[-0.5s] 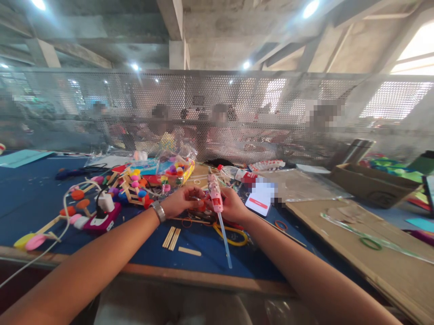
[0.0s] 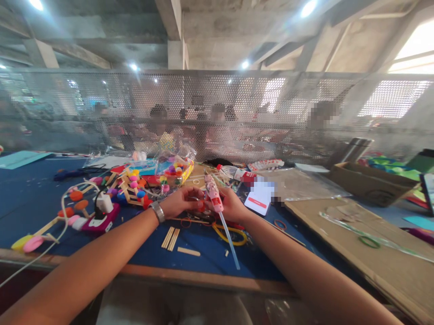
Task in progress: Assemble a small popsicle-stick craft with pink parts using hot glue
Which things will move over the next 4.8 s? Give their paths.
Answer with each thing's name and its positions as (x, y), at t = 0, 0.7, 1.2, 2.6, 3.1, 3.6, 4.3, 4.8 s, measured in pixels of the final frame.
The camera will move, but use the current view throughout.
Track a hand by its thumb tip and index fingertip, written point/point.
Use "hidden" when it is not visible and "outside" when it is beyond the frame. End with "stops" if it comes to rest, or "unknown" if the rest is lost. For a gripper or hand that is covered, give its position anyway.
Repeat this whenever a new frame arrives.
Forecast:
pink hot glue gun: (214, 196) (218, 189) (214, 194) (216, 193) (222, 187) (218, 190) stops
right hand: (202, 205)/(212, 204) (205, 199)/(210, 201) (203, 202)/(207, 199) (202, 200)/(208, 201) (207, 193)/(214, 197) (205, 197)/(207, 197) stops

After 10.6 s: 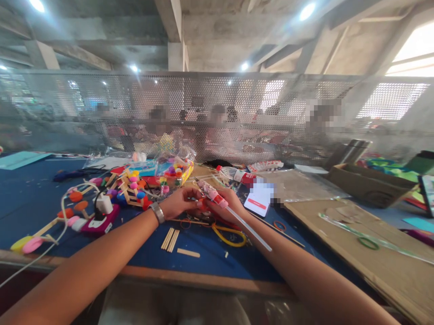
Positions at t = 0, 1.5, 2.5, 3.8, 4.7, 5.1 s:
right hand: (205, 201)/(210, 204) (204, 199)/(213, 205) (206, 201)/(208, 202) (208, 203)/(208, 202) (215, 195)/(216, 195) (212, 196)/(216, 197)

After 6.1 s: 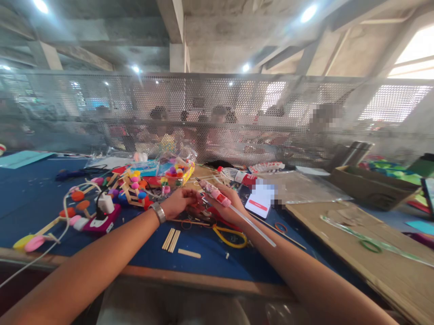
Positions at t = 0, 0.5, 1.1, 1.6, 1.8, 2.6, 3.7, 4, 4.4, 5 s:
right hand: (205, 196)/(208, 199) (205, 196)/(207, 203) (199, 208)/(202, 206) (200, 205)/(205, 204) (199, 206)/(205, 203) (199, 206)/(203, 204) (200, 205)/(201, 204) (200, 204)/(204, 204) stops

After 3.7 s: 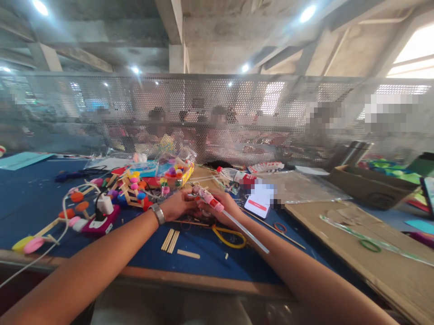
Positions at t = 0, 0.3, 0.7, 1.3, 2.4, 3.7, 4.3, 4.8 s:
pink hot glue gun: (209, 199) (209, 198) (212, 196) (211, 196) (212, 197) (213, 195) (216, 193) (221, 185)
stick craft with orange caps: (195, 200) (197, 202) (197, 201) (197, 204) (198, 206) (199, 205) (197, 199) (195, 191)
left hand: (203, 203)/(206, 195) (204, 203)/(203, 198) (203, 199)/(203, 202) (202, 196)/(200, 203) (201, 199)/(201, 207) (202, 200)/(204, 199) (200, 194)/(201, 193) (199, 191)/(197, 188)
right hand: (199, 206)/(201, 204) (199, 204)/(203, 205) (200, 202)/(205, 204) (200, 202)/(204, 202) (201, 204)/(206, 206) (203, 199)/(209, 205) (206, 196)/(209, 195) (209, 188)/(211, 192)

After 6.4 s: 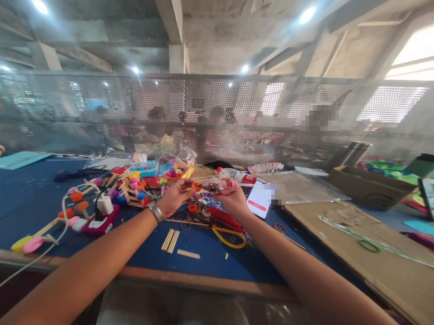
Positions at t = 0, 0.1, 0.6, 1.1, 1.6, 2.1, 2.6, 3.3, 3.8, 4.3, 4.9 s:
left hand: (198, 191)/(194, 184) (198, 191)/(194, 184) (196, 190)/(193, 182) (196, 189)/(193, 182) (195, 189)/(193, 181) (196, 189)/(193, 181) (194, 186)/(192, 181) (193, 185)/(191, 181) (192, 185)/(192, 181) stops

